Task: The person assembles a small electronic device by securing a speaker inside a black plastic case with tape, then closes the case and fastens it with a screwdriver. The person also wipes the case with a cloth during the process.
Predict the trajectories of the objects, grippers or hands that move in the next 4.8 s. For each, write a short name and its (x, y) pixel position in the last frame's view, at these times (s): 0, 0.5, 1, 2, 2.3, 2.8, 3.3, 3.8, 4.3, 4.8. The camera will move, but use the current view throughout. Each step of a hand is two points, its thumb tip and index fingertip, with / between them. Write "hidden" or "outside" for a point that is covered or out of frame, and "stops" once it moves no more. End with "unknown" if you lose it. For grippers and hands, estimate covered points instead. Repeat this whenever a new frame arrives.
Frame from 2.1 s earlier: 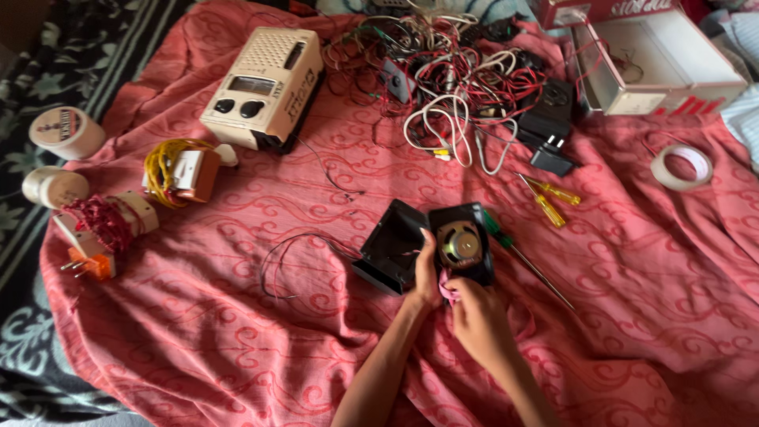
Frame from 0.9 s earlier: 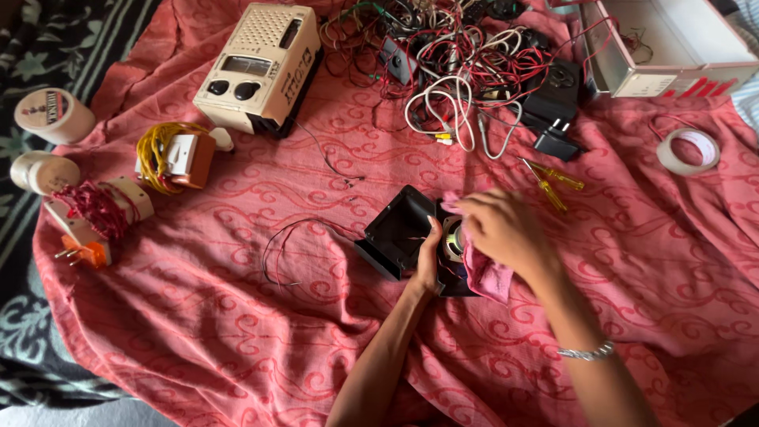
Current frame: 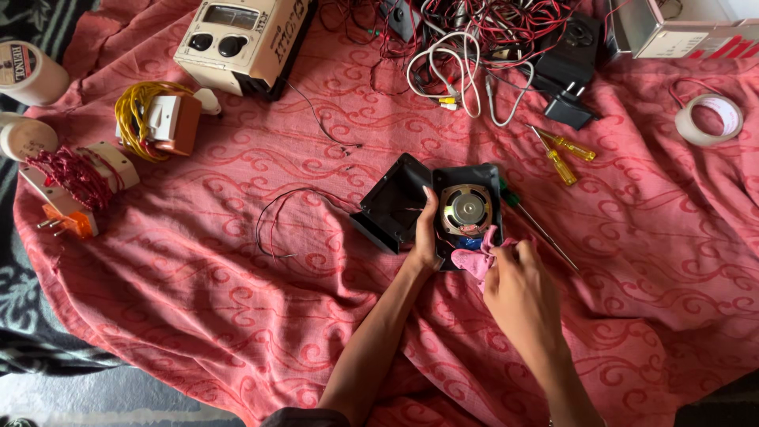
pink cloth: (477, 259) (463, 289) (530, 306) stops
roll of clear tape: (708, 120) (708, 120) (719, 117) (513, 214) (530, 221) (537, 231) (538, 237) (541, 230) (548, 228) (537, 227)
black case half with speaker: (468, 213) (474, 210) (489, 198) (491, 189) stops
left hand: (426, 189)/(467, 191) (427, 192)/(465, 195) (452, 229)/(446, 216) (531, 248)/(512, 180) (531, 252)/(520, 188) (517, 233)/(510, 195) (506, 222)/(497, 192) (492, 220)/(493, 197) (492, 209)/(498, 191) (492, 209)/(477, 193)
right hand: (495, 269)/(499, 258) (471, 281)/(457, 272) (688, 135)/(720, 117) (520, 254)/(514, 250) (528, 256)/(528, 249) (538, 264)/(535, 262) (548, 264)/(541, 265) (543, 260)/(544, 254) (533, 261)/(537, 253) (528, 261)/(527, 251)

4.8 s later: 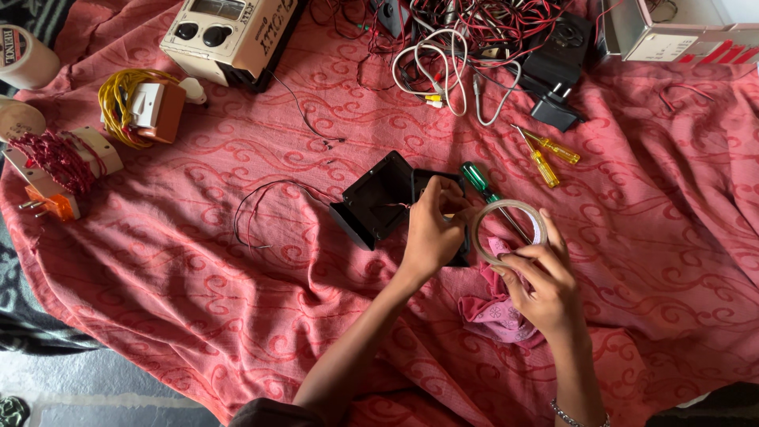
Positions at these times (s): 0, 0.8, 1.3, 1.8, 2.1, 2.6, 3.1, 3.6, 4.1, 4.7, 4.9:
roll of clear tape: (509, 234) (516, 234) (507, 238) (508, 246) (513, 248) (508, 261) (493, 262) (506, 282) (509, 290) (511, 284) (511, 284)
left hand: (471, 211)/(456, 194) (460, 185)/(446, 186) (482, 224)/(482, 211) (474, 200)/(476, 210) (479, 211)/(477, 213) (491, 218)/(484, 237) (485, 236)/(474, 233) (485, 231)/(479, 231) (495, 240)/(477, 241) (489, 236)/(489, 233) (495, 234)/(497, 231)
right hand: (503, 265)/(503, 256) (511, 263)/(516, 257) (516, 269)/(516, 261) (538, 275)/(526, 271) (544, 274)/(530, 269) (520, 273)/(518, 262) (477, 273)/(485, 246) (500, 260)/(484, 250) (499, 259)/(494, 253) (509, 263)/(501, 249) (511, 266)/(503, 252)

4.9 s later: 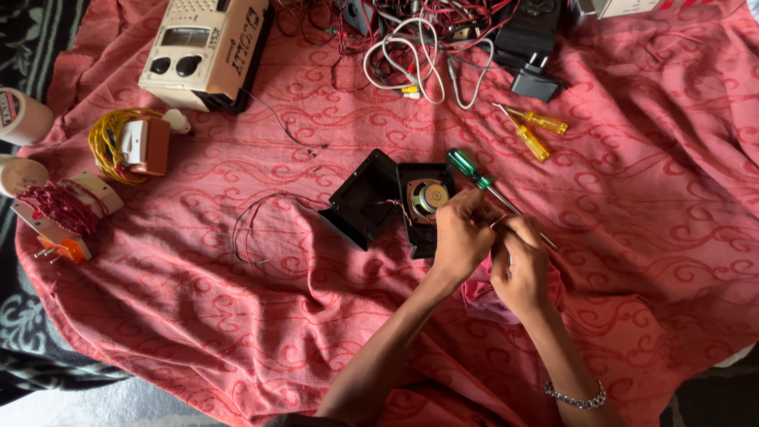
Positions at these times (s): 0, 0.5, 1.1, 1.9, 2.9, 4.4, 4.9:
roll of clear tape: (505, 267) (514, 264) (516, 277) (519, 282) (519, 283) (520, 291) (519, 299)
left hand: (483, 218)/(484, 215) (491, 215)/(486, 214) (502, 227)/(487, 211) (496, 223)/(484, 188) (486, 223)/(485, 201) (479, 241)/(487, 223) (478, 245)/(484, 240)

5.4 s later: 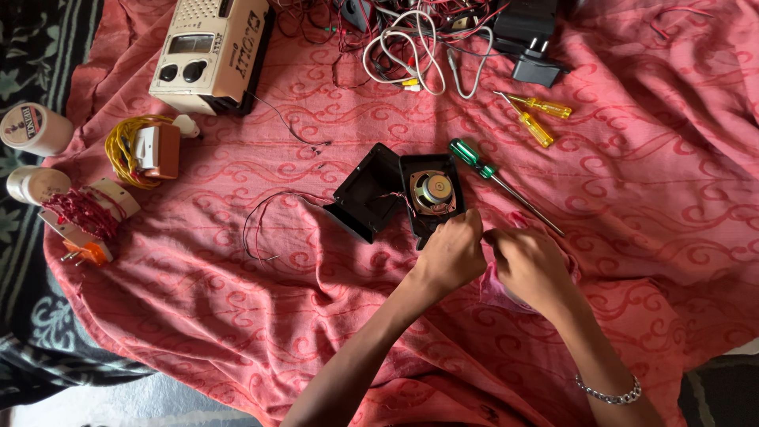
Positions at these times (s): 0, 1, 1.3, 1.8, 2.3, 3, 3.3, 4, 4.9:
roll of clear tape: (515, 292) (474, 269) (475, 261) (468, 269) (468, 272) (468, 272) (472, 268) (477, 267) (477, 272)
small yellow screwdriver: (529, 122) (529, 122) (527, 118) (531, 215) (469, 238) (455, 239) (452, 238) (537, 186) (518, 184)
left hand: (471, 244)/(470, 229) (453, 227)/(457, 222) (451, 232)/(451, 206) (464, 249)/(452, 208) (469, 253)/(451, 207) (449, 221)/(449, 203) (447, 216)/(450, 205) (465, 242)/(447, 195) (448, 214)/(436, 201)
right hand: (500, 254)/(489, 238) (521, 166)/(533, 160) (539, 127)/(545, 120) (558, 217)/(566, 209) (472, 255)/(488, 247) (449, 256)/(461, 253) (443, 258)/(455, 255) (530, 206)/(532, 201) (455, 232)/(453, 227)

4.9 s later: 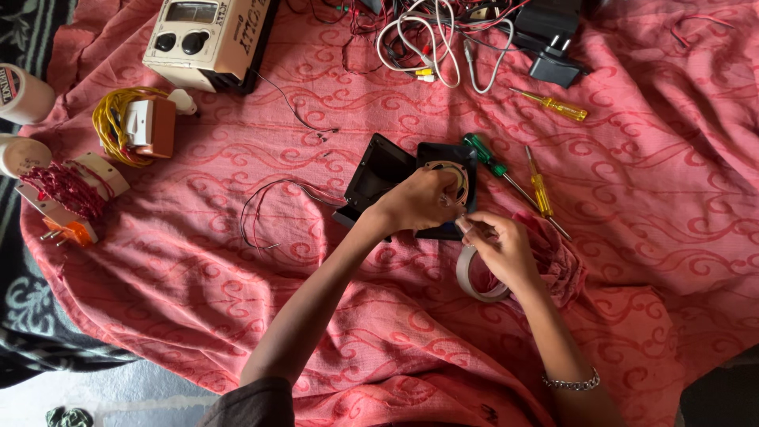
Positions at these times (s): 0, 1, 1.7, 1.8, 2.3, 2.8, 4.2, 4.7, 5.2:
roll of clear tape: (484, 272) (472, 242) (474, 231) (477, 231) (481, 239) (512, 234) (597, 208) stops
left hand: (460, 212)/(447, 197) (447, 206)/(460, 186) (435, 251)/(445, 209) (433, 265)/(435, 223) (426, 265)/(424, 258) (470, 253)/(476, 245) (443, 213)/(431, 198) (429, 194)/(422, 184) (421, 196)/(417, 182)
right hand: (462, 229)/(459, 224) (496, 231)/(503, 199) (461, 248)/(460, 241) (461, 254)/(457, 251) (461, 277)/(454, 257) (510, 262)/(509, 254) (482, 215)/(481, 209) (468, 201)/(472, 202) (473, 200)/(488, 212)

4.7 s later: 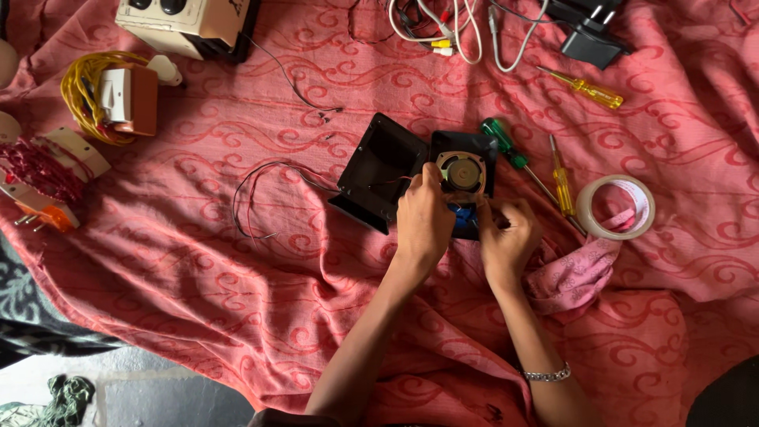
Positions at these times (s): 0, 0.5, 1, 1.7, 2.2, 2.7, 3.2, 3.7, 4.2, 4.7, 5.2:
left hand: (441, 190)/(434, 179) (432, 193)/(429, 178) (424, 195)/(429, 184) (444, 230)/(454, 197) (453, 235)/(449, 197) (452, 242)/(460, 207) (457, 240)/(460, 204) (462, 239)/(464, 204) (458, 241)/(467, 203) (461, 241)/(467, 201) (453, 247)/(456, 214)
right hand: (483, 199)/(488, 200) (489, 197)/(504, 211) (502, 211)/(504, 207) (479, 233)/(481, 202) (464, 231)/(486, 202) (470, 238)/(476, 209) (469, 241)/(476, 208) (469, 242)/(476, 204) (471, 243)/(478, 198) (484, 233)/(498, 196) (492, 236)/(498, 205)

